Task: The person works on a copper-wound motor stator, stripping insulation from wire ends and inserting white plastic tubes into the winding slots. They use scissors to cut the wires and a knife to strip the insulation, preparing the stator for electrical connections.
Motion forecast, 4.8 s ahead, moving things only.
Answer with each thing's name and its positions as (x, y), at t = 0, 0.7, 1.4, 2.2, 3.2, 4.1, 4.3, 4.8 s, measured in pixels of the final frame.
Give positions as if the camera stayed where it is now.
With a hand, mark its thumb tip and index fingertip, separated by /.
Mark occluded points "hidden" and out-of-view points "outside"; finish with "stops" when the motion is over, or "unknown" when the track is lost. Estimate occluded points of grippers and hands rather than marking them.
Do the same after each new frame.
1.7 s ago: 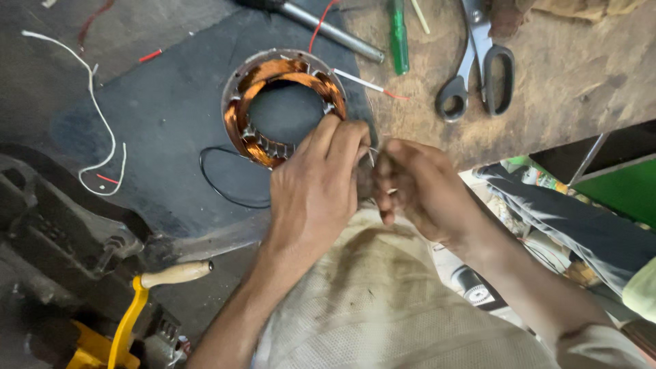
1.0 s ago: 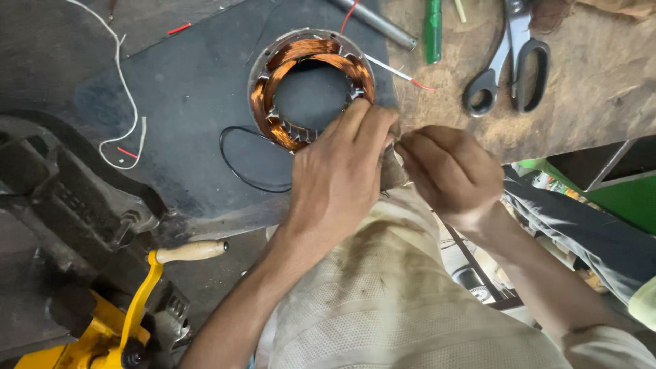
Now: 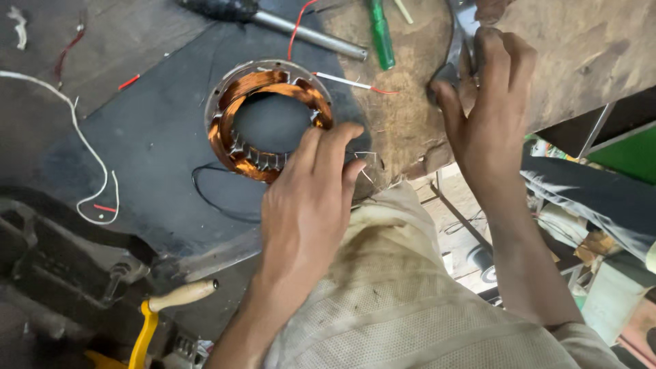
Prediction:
black-handled scissors: (464, 36) (439, 237) (377, 206) (463, 67) (494, 79) stops
black lead wire: (200, 192) (200, 192) (200, 192) (203, 205) (319, 243) (328, 237) (320, 241) (323, 236)
cream insulating tube: hidden hidden hidden hidden (338, 203) (348, 182) (359, 194) (371, 192)
left hand: (360, 162)/(352, 130) (350, 150)/(341, 135) (348, 159)/(343, 145) (334, 188)/(322, 166) (327, 213)/(326, 186) (348, 182)/(356, 162) (350, 185)/(354, 169) (348, 178)/(353, 169)
right hand: (440, 84)/(480, 34) (455, 284)/(408, 265) (381, 282)/(355, 220) (421, 123)/(443, 80) (333, 234)/(322, 227) (348, 197)/(345, 181) (350, 198)/(349, 181) (358, 194)/(359, 177)

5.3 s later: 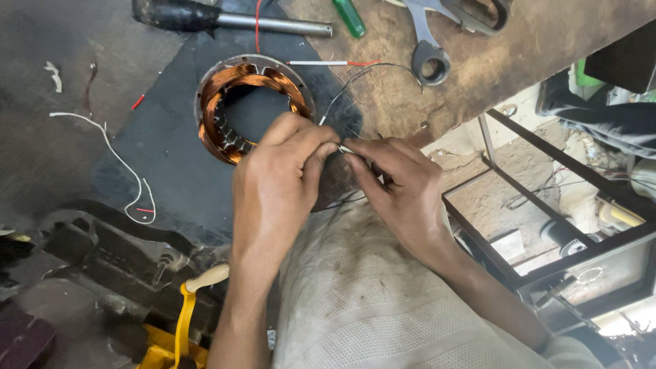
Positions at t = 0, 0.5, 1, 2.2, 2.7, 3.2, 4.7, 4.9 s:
black lead wire: (336, 206) (335, 207) (340, 201) (336, 203) (339, 198) (359, 201) (317, 225) (317, 231)
cream insulating tube: (354, 155) (365, 157) (362, 153) (343, 143) (335, 143) (344, 152) hidden hidden
left hand: (330, 144)/(332, 134) (327, 142)/(325, 133) (326, 144)/(324, 126) (302, 156)/(297, 135) (317, 205)/(307, 185) (344, 168)/(340, 150) (309, 166)/(297, 144) (310, 170)/(303, 145)
right hand: (350, 160)/(350, 139) (353, 159)/(354, 142) (352, 158)/(358, 132) (341, 154)/(346, 137) (345, 157)/(343, 144) (360, 178)/(362, 162) (321, 149)/(319, 134) (330, 153)/(327, 142)

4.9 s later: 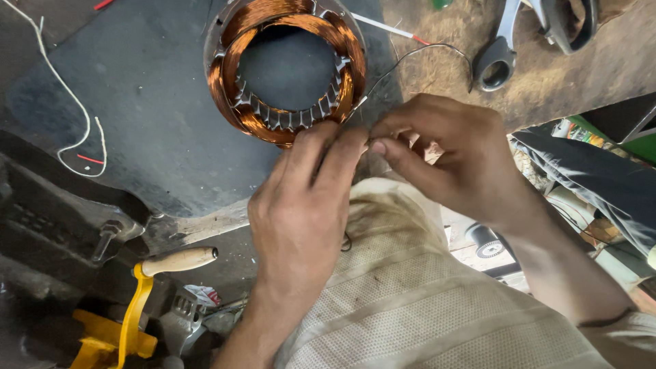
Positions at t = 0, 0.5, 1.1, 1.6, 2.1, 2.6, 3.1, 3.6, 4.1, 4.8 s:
black lead wire: (346, 244) (347, 247) (349, 251) (357, 214) (365, 178) (373, 144) (380, 143) (352, 257) (375, 218) (375, 210)
cream insulating tube: hidden hidden hidden hidden hidden hidden hidden (377, 169) (408, 149) (405, 151)
left hand: (352, 163)/(358, 129) (360, 148)/(352, 122) (354, 140)/(347, 119) (366, 139)/(356, 110) (365, 142)/(362, 120) (365, 145)/(365, 120) (373, 152)/(382, 116) (382, 141)/(400, 121) (396, 128)/(400, 123) (389, 124)/(390, 124)
right hand: (378, 145)/(378, 130) (376, 135)/(382, 118) (375, 132)/(372, 113) (379, 126)/(379, 112) (383, 130)/(383, 113) (384, 150)/(380, 132) (380, 166)/(381, 128) (377, 182)/(379, 160) (394, 147)/(407, 132) (390, 145)/(400, 132)

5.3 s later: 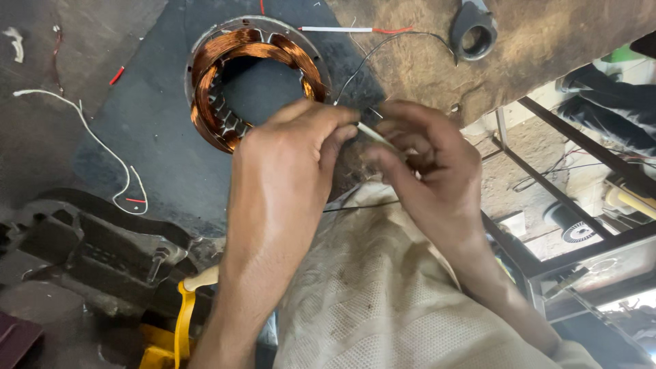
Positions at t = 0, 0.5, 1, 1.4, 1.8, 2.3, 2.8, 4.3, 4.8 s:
copper-wound motor stator: (258, 85) (258, 85) (258, 85) (258, 85) (258, 85) (265, 91) (269, 79) (286, 108) (283, 100)
black lead wire: (359, 207) (369, 195) (368, 225) (341, 243) (276, 218) (245, 221) (251, 207) (220, 241) (227, 245)
cream insulating tube: (377, 136) (370, 135) (379, 120) (371, 102) (361, 105) (296, 145) (291, 139) (302, 145) (318, 149)
left hand: (342, 129)/(352, 112) (335, 138)/(348, 98) (370, 241)/(359, 209) (415, 222)/(395, 190) (347, 245)/(342, 224) (276, 244)/(257, 244) (284, 169)/(264, 153) (299, 159)/(280, 164) (319, 161)/(298, 156)
right hand: (378, 152)/(386, 121) (383, 154)/(394, 137) (397, 150)/(386, 138) (390, 132)/(371, 127) (382, 140)/(359, 137) (322, 127)/(308, 125) (320, 127)/(313, 120) (343, 130)/(323, 131) (340, 142)/(336, 132)

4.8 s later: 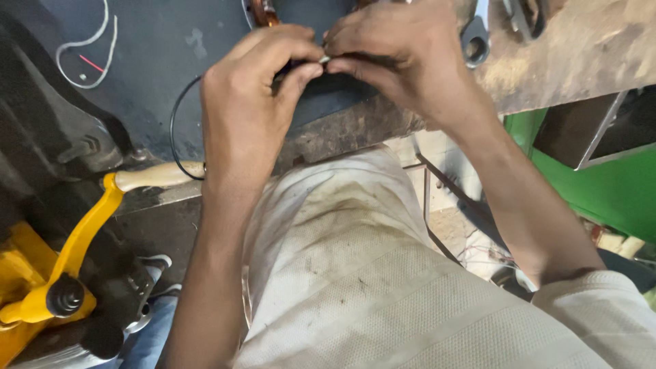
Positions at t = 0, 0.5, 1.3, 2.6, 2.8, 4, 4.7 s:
copper-wound motor stator: (302, 12) (309, 0) outside outside outside outside outside
black lead wire: (172, 123) (166, 119) (175, 103) (159, 105) (161, 104) (166, 94) (161, 97)
cream insulating tube: (324, 59) (328, 58) (321, 54) (338, 33) (337, 32) (340, 22) (329, 18)
left hand: (322, 68)/(312, 45) (324, 63)/(311, 42) (315, 53)/(312, 44) (325, 49)/(318, 35) (323, 46)/(316, 35) (320, 22)/(312, 8) (310, 23)/(302, 3)
right hand: (338, 71)/(342, 55) (340, 74)/(342, 46) (346, 69)/(343, 43) outside outside outside outside

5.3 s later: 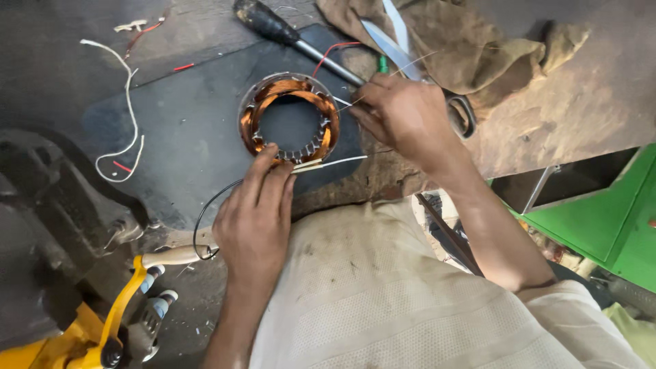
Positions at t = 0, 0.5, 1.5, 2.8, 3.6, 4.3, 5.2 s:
black lead wire: (197, 223) (238, 211) stops
red wire with white sleeve: (342, 101) (503, 79) (431, 233) (352, 173) (363, 175) hidden hidden
left hand: (293, 179)/(283, 167) (334, 185)/(328, 162) (392, 293)/(407, 267) (363, 141)/(361, 138) (366, 144)/(364, 127) (362, 142)/(355, 128) (353, 136)/(346, 124)
right hand: (357, 110)/(366, 101) (525, 102)/(535, 97) (476, 269)/(472, 253) (393, 154)/(386, 150) (378, 160)/(379, 152) (382, 142)/(382, 125) (370, 126)/(373, 117)

